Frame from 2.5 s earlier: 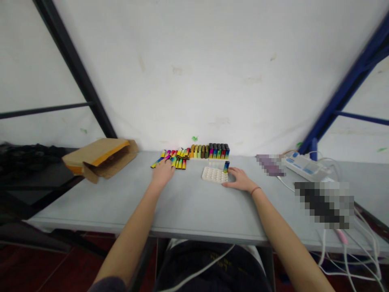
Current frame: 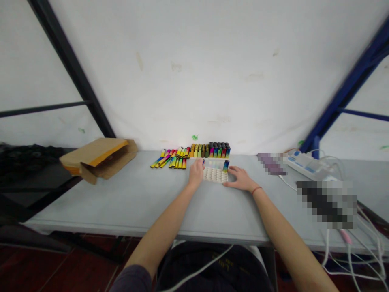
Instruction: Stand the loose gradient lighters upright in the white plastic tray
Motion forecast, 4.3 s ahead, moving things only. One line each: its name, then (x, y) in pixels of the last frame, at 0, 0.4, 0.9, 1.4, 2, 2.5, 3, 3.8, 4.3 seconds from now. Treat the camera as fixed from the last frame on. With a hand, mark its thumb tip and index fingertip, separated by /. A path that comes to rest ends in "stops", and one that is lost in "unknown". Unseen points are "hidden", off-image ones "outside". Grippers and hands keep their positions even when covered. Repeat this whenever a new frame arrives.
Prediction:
blue gradient lighter: (203, 165) (224, 167) stops
red gradient lighter: (184, 163) (184, 163) (184, 163) (189, 164) (193, 164) (198, 164) (197, 165) (197, 165) hidden
left hand: (202, 158)/(203, 163) (227, 170)/(230, 168) (226, 169)/(228, 166) (192, 161)/(192, 156) (191, 167)/(192, 164) (198, 154)/(201, 159) (194, 154)/(198, 165) (192, 158)/(197, 165) unknown

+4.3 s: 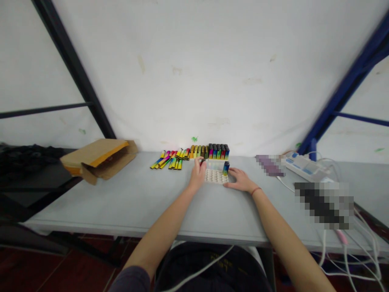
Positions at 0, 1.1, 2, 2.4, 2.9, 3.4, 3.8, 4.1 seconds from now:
green gradient lighter: (180, 164) (180, 164) (189, 164) (190, 161) (190, 164) (193, 164) (194, 165) hidden

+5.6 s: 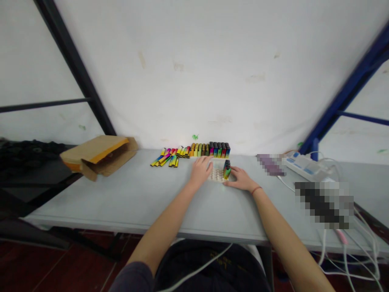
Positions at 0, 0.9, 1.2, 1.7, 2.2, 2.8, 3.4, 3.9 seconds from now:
green gradient lighter: hidden (176, 150) (185, 154) (196, 163) (198, 164) (199, 164) (219, 169) (225, 173)
left hand: (210, 164)/(213, 158) (178, 151)/(178, 153) (191, 155)/(189, 155) (191, 154)/(198, 164) (195, 158)/(198, 166) (195, 158)/(198, 166) (224, 170)/(226, 168) (226, 176)/(228, 169)

